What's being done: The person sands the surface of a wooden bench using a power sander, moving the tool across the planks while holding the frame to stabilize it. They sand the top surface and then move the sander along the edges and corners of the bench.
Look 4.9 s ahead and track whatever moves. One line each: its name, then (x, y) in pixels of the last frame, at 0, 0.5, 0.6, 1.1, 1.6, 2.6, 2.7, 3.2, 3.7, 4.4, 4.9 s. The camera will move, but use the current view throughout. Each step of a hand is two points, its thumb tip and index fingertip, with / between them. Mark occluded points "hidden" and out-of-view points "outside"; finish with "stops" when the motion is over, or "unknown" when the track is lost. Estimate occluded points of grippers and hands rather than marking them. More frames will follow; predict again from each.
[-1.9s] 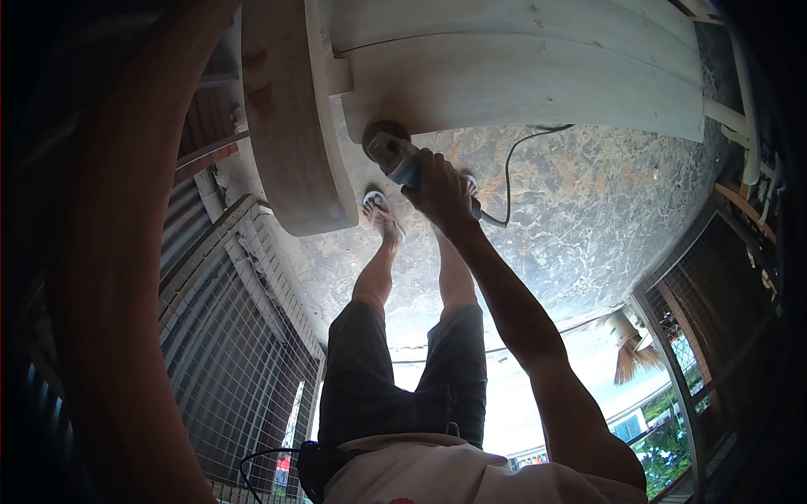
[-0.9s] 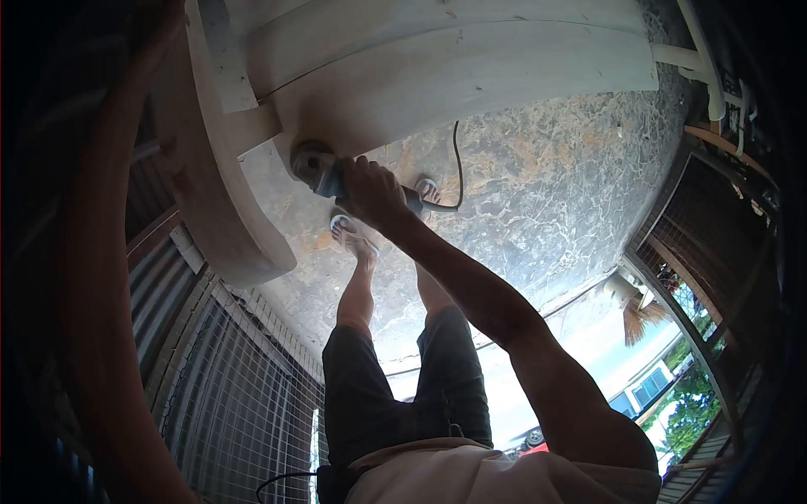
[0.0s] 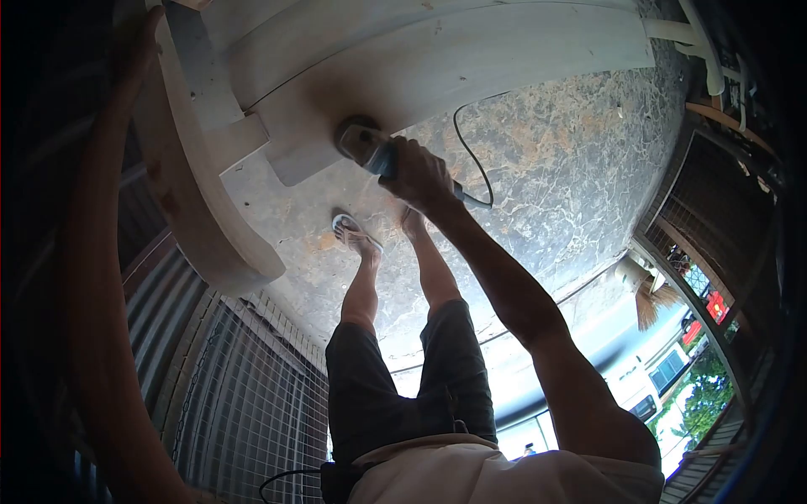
blue and silver corded disc sander: (381, 156) (404, 157) (393, 163) (530, 105) (494, 108) (413, 115) (352, 141) (447, 107) (547, 80) (430, 95) (539, 65)
left hand: (155, 12)/(145, 17) (154, 12)/(138, 19) (155, 12)/(137, 20) (157, 16)/(133, 30) (153, 19)/(129, 26) (153, 26)/(130, 26) (153, 30)/(133, 28) (153, 39)/(144, 27) (151, 44)/(157, 19) (144, 68)/(153, 23) (145, 67)/(155, 20)
right hand: (382, 178)/(396, 146) (406, 175)/(424, 147) (400, 185)/(414, 153) (509, 119)/(531, 110) (487, 129)/(503, 104) (410, 137)/(425, 108) (364, 161)/(373, 126) (446, 129)/(459, 96) (523, 87)/(544, 87) (430, 116)/(442, 85) (512, 71)/(535, 70)

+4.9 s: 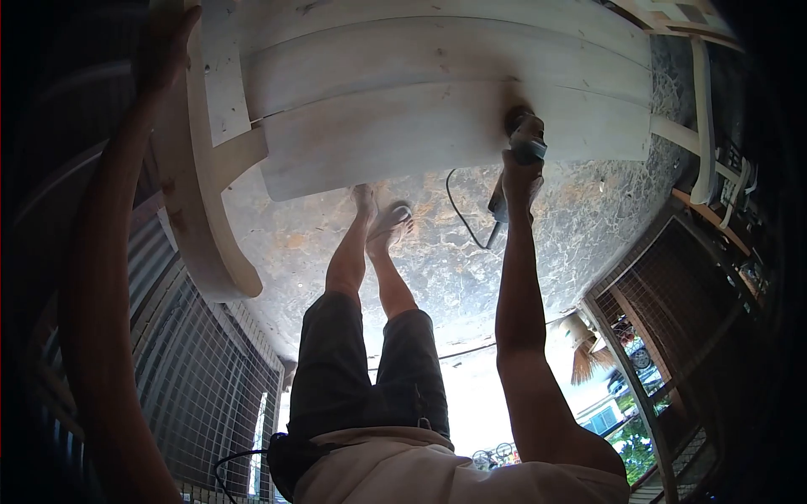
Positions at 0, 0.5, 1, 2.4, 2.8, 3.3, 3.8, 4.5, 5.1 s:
blue and silver corded disc sander: (527, 149) (372, 153) (494, 126) (424, 138) (400, 126) (431, 124) (538, 122) (400, 108) (523, 103)
left hand: (170, 48)/(192, 6) (179, 45)/(191, 10) (170, 53)/(189, 10) (193, 29)/(175, 11) (172, 47)/(190, 12) (179, 36)/(189, 11) (179, 36)/(190, 12) (172, 50)/(190, 15) (167, 48)/(189, 15)
right hand: (500, 150)/(523, 151) (374, 173)/(389, 143) (467, 139)/(493, 135) (415, 158)/(435, 133) (394, 145)/(418, 123) (421, 146)/(446, 121) (516, 130)/(538, 129) (396, 131)/(416, 102) (506, 114)/(530, 110)

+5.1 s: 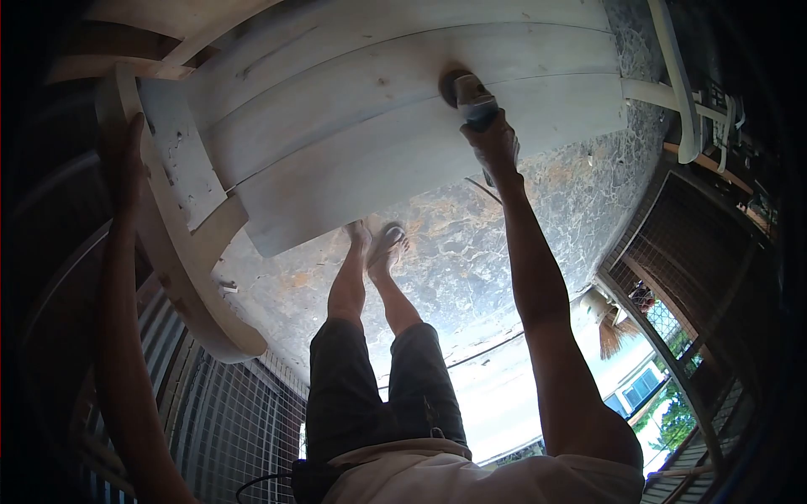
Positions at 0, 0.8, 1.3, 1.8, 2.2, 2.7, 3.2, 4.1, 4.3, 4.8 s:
blue and silver corded disc sander: (478, 111) (367, 135) (487, 98) (406, 125) (408, 97) (367, 114) (480, 80) (414, 87) (398, 90) (358, 103)
left hand: (129, 146)/(137, 112) (137, 152)/(139, 114) (130, 162)/(137, 120) (143, 133)/(124, 123) (139, 137)/(128, 121) (136, 153)/(136, 118) (140, 160)/(137, 117) unknown
right hand: (462, 127)/(487, 115) (363, 160)/(379, 127) (461, 109)/(488, 104) (406, 147)/(421, 117) (395, 120)/(420, 99) (365, 136)/(380, 103) (463, 96)/(486, 82) unknown

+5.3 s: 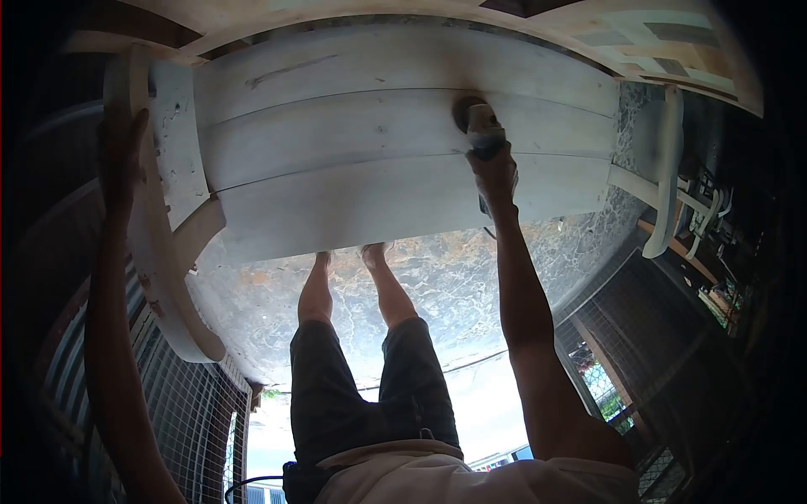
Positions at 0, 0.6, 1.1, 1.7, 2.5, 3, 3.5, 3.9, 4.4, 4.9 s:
blue and silver corded disc sander: (487, 140) (287, 143) (448, 127) (266, 144) (359, 116) (450, 101) (329, 131) (483, 121) (295, 145) (466, 107)
left hand: (128, 151)/(139, 109) (136, 146)/(144, 112) (142, 153)/(145, 110) (147, 147)/(144, 109) (134, 155)/(146, 112) (131, 162)/(143, 113) (134, 164)/(142, 114) (134, 162)/(142, 113) (138, 156)/(146, 114) (144, 157)/(144, 112)
right hand: (467, 153)/(493, 145) (294, 165)/(310, 135) (431, 145)/(459, 131) (281, 165)/(291, 130) (355, 135)/(381, 111) (431, 117)/(460, 105) (335, 154)/(355, 124) (461, 133)/(488, 128) (302, 169)/(319, 135) (438, 119)/(466, 117)

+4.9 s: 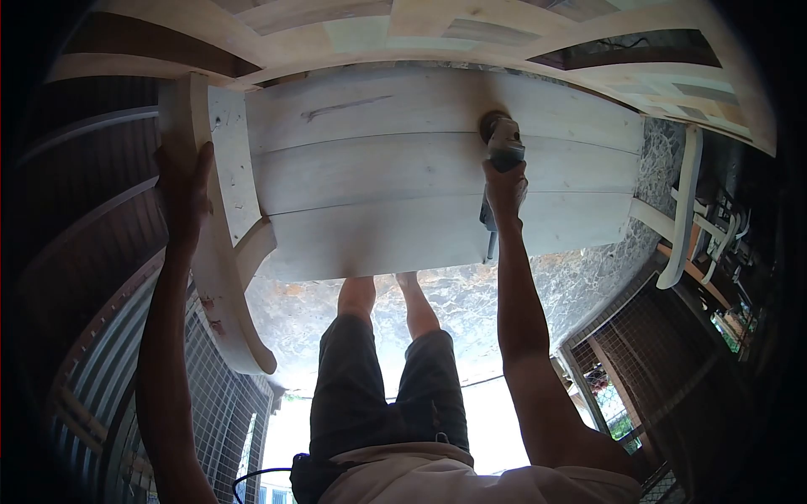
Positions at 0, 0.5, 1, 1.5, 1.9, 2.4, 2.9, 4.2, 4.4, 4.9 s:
blue and silver corded disc sander: (506, 152) (396, 107) (545, 111) (597, 130) (573, 120) (523, 135) (583, 137) (541, 153) (560, 154) (596, 156)
left hand: (200, 181)/(203, 140) (198, 170)/(197, 143) (200, 162)/(186, 136) (458, 87)/(420, 63) (460, 86)/(425, 62) (457, 85)/(426, 61) (455, 84)/(427, 61) (391, 107)/(353, 95) stops
right hand: (481, 163)/(505, 161) (391, 130)/(416, 107) (532, 126)/(551, 121) (579, 133)/(592, 138) (566, 133)/(580, 126) (524, 151)/(541, 135) (573, 149)/(588, 142) (532, 168)/(551, 154) (549, 167)/(568, 157) (586, 164)/(599, 163)

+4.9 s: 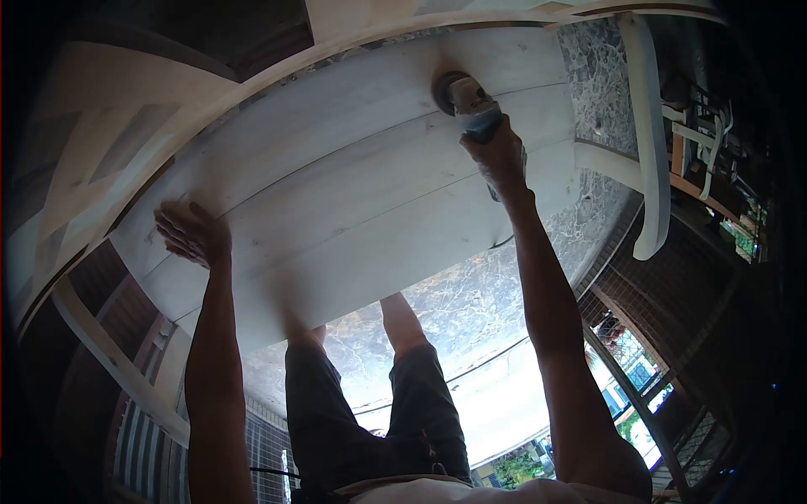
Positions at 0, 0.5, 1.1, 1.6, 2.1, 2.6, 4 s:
blue and silver corded disc sander: (479, 118) (332, 190) (473, 126) (420, 160) (485, 124) (464, 172) (435, 159)
right hand: (463, 137)/(491, 125) (339, 209)/(354, 173) (442, 147)/(469, 139) (411, 185)/(435, 153) (460, 142)/(487, 135) (439, 190)/(465, 173) (425, 181)/(449, 154)

